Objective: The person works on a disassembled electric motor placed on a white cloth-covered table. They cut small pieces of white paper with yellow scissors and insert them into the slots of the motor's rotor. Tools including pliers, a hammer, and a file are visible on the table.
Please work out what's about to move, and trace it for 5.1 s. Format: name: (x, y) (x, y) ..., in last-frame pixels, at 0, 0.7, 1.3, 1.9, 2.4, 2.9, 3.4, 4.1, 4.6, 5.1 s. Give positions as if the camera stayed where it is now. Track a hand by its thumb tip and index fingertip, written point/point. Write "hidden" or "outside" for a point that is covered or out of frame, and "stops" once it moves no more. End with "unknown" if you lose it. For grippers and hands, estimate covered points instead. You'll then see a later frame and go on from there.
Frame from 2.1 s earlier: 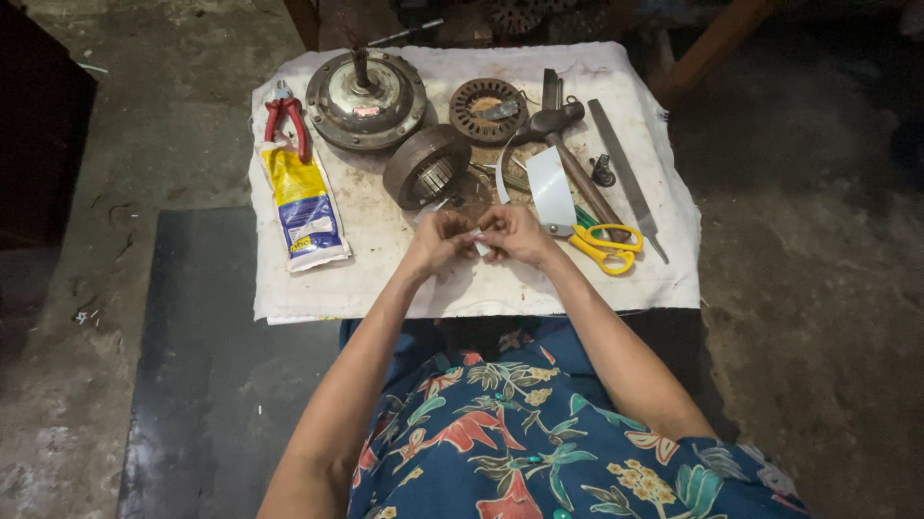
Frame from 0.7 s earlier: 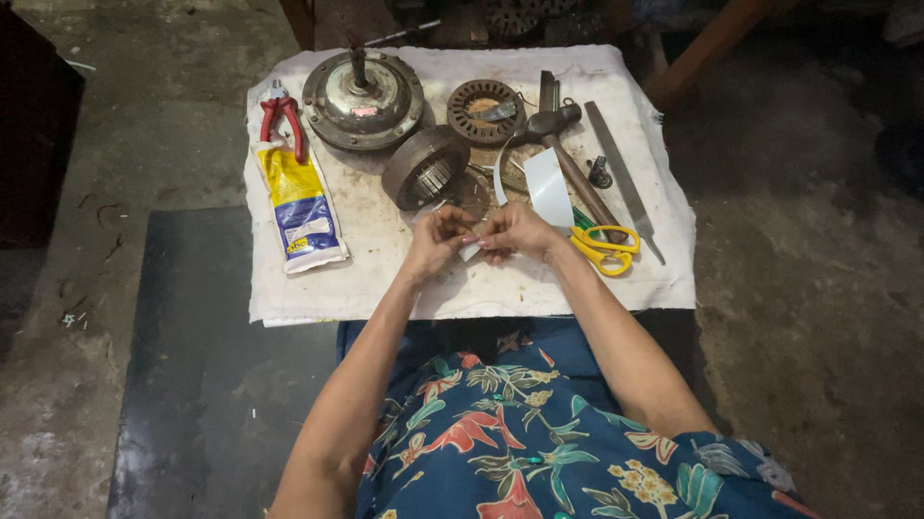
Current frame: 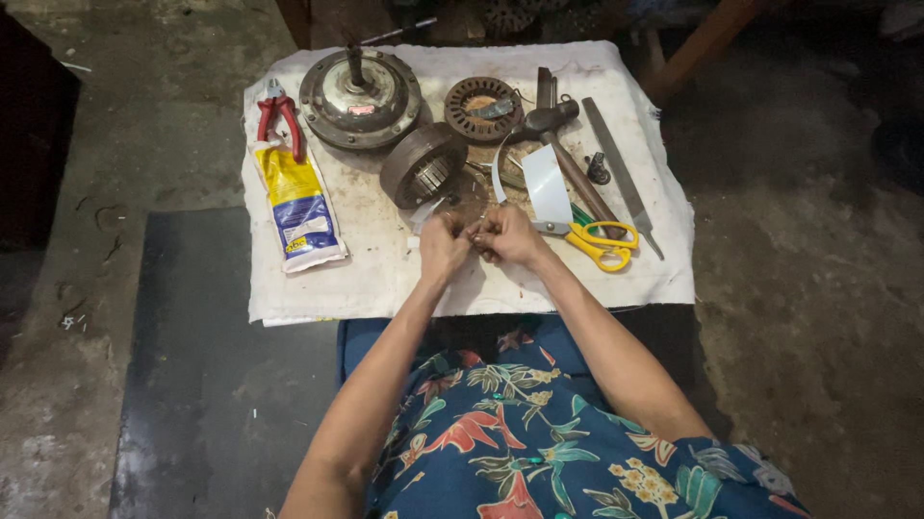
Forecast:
left hand: (471, 228)/(467, 227) (480, 234)/(472, 226) (484, 265)/(474, 246) (475, 264)/(475, 234) (477, 263)/(475, 235) (478, 264)/(475, 236) (480, 263)/(476, 245) (480, 264)/(477, 253) (479, 261)/(475, 240) (471, 254)/(462, 214)
right hand: (474, 236)/(481, 243) (507, 219)/(509, 206) (500, 230)/(500, 225) (496, 234)/(495, 232) (496, 235)/(491, 233) (501, 241)/(491, 232) stops

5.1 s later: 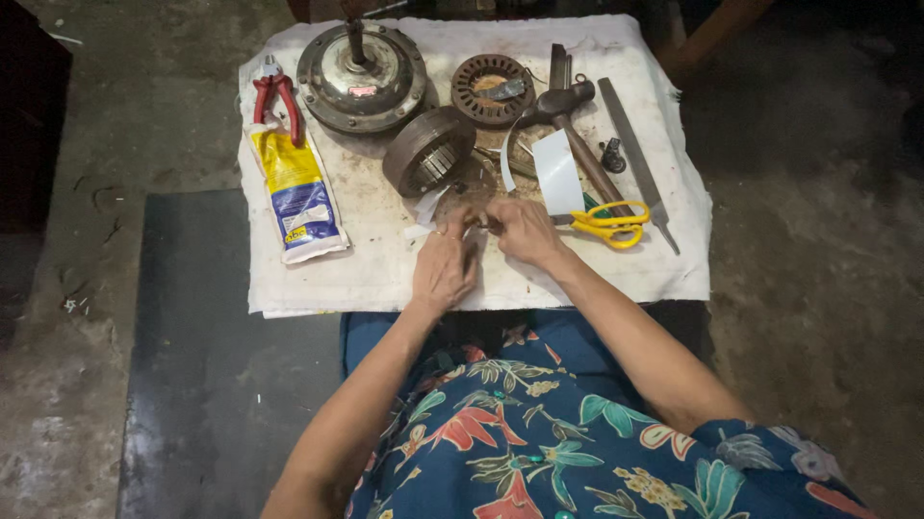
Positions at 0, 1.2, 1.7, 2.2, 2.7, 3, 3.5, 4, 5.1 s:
yellow-handled scissors: (583, 221) (588, 231) (585, 235) (584, 238) (582, 239) (583, 240) (585, 228) stops
left hand: (475, 246)/(465, 204) (469, 240)/(473, 216) (471, 232)/(467, 225) (459, 223)/(459, 216) (467, 228)/(470, 218) (472, 246)/(473, 225) (482, 256)/(482, 227) (483, 251)/(483, 221) (485, 256)/(487, 241)
right hand: (508, 225)/(493, 220) (501, 225)/(504, 215) (499, 206)/(503, 200) (498, 214)/(499, 206) (497, 213)/(499, 209) (497, 214)/(499, 211) (502, 220)/(499, 217) (498, 222)/(500, 220) (497, 225)/(497, 218)

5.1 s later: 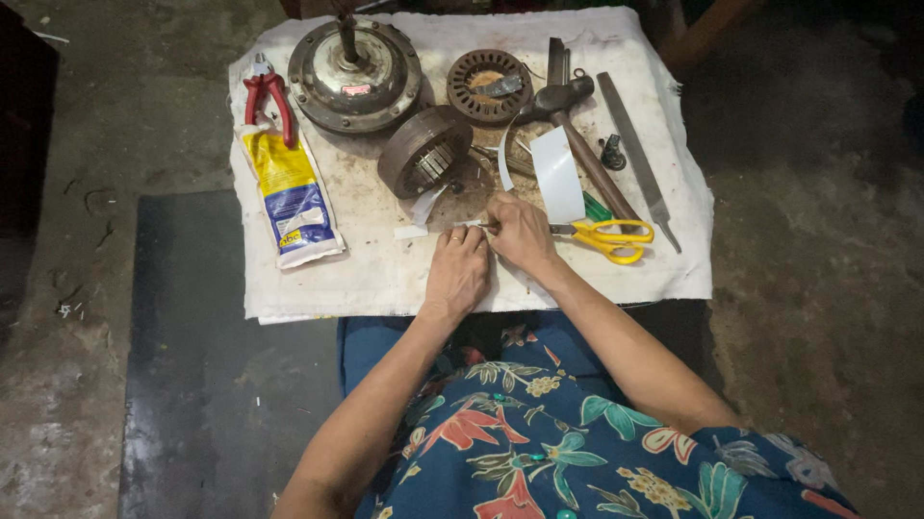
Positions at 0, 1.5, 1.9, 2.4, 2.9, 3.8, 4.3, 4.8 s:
small white paper piece: (469, 225) (466, 217) (467, 209) (477, 207) (472, 205) (465, 219) (473, 217) (474, 216)
left hand: (482, 260)/(483, 244) (460, 216)/(452, 204) (473, 226)/(468, 215) (461, 216)/(469, 192) (469, 210)/(467, 188) (444, 234)/(466, 204) (470, 235)/(469, 218) (455, 241)/(463, 227)
right hand: (493, 227)/(494, 220) (496, 207)/(500, 201) (496, 210)/(496, 204) (497, 207)/(500, 202) (495, 206)/(500, 201) (495, 205)/(499, 202) (490, 213)/(496, 209) (491, 218)/(493, 211)

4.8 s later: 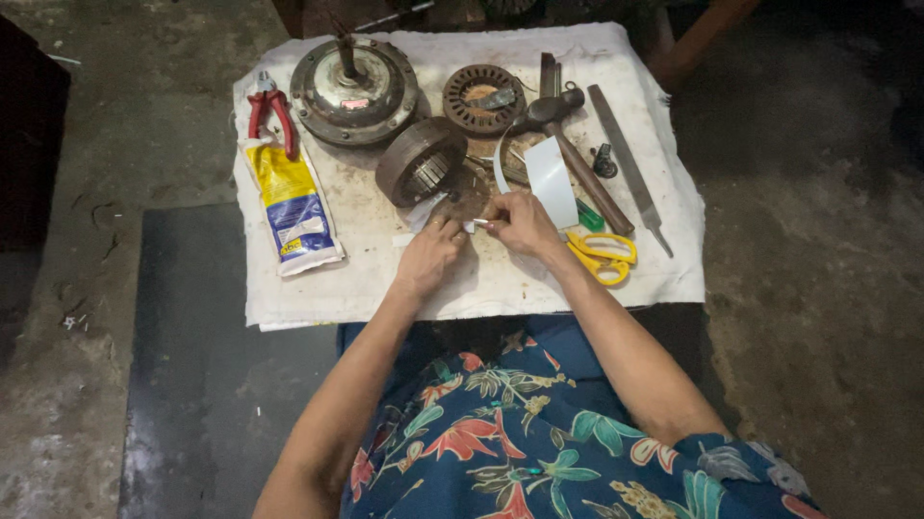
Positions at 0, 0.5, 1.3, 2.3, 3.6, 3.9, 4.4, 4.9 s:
yellow-handled scissors: (579, 245) (576, 242) (576, 233) (573, 246) (582, 234) (589, 226) stops
left hand: (451, 251)/(459, 237) (461, 257)/(468, 229) (472, 256)/(474, 234) (473, 250)/(472, 237) (464, 243)/(460, 229) (460, 239)/(446, 208) (461, 236)/(449, 212) (463, 232)/(456, 216)
right hand: (486, 227)/(488, 220) (485, 230)/(490, 222) (487, 233)/(493, 227) (491, 222)/(491, 215) (490, 235)/(494, 226) (494, 215)/(494, 190) (476, 224)/(476, 208) (480, 230)/(479, 220)

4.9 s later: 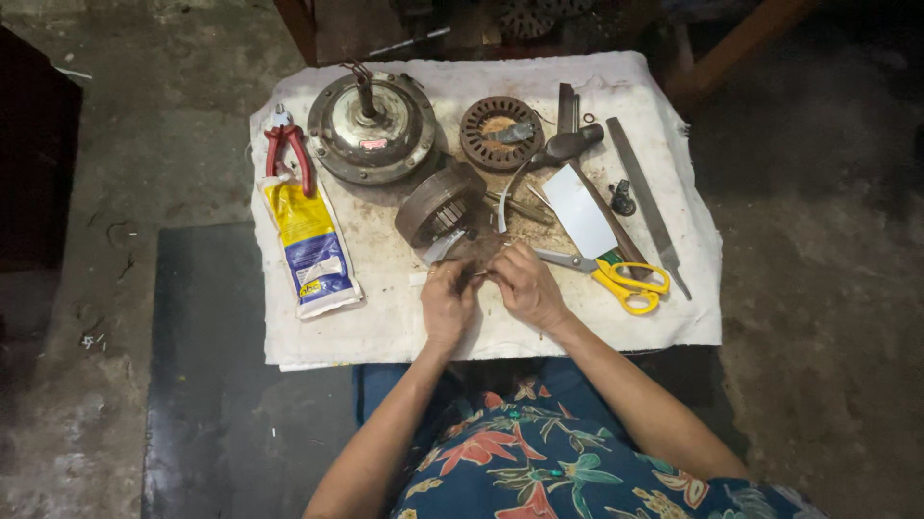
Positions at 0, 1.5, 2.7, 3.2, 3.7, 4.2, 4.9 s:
right hand: (495, 277)/(494, 268) (482, 293)/(481, 271) (485, 287)/(485, 272) (485, 287)/(487, 280) (491, 283)/(488, 274) (479, 298)/(481, 266) (483, 295)/(498, 285)

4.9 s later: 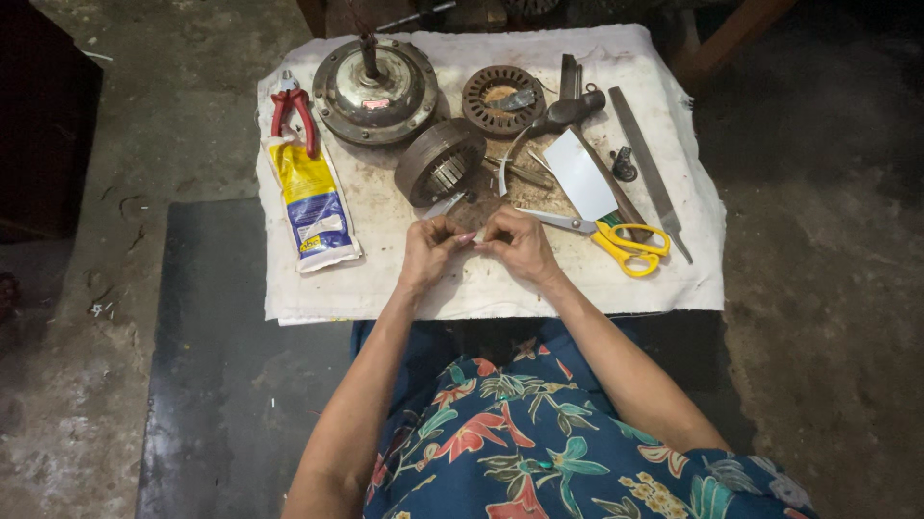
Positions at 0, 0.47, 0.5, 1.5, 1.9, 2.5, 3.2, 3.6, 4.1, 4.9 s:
small white paper piece: (476, 239) (477, 241) (477, 241) (477, 238) (478, 237) (474, 235) (470, 236) (469, 229) (470, 231) (455, 200)
left hand: (468, 237)/(465, 239) (467, 241)/(466, 241) (467, 240)/(466, 240) (468, 235)/(466, 236) (467, 235)/(465, 239) (463, 233)/(462, 235) (469, 235)/(467, 236) (465, 229)/(464, 221) (469, 228)/(468, 233) (439, 211)/(400, 167)
right hand: (477, 251)/(492, 241) (477, 252)/(494, 248) (478, 252)/(495, 248) (477, 248)/(489, 246) (476, 249)/(482, 235) (473, 243)/(477, 242) (474, 242)/(474, 235) (480, 235)/(479, 233) (476, 240)/(480, 234) (470, 203)/(464, 199)

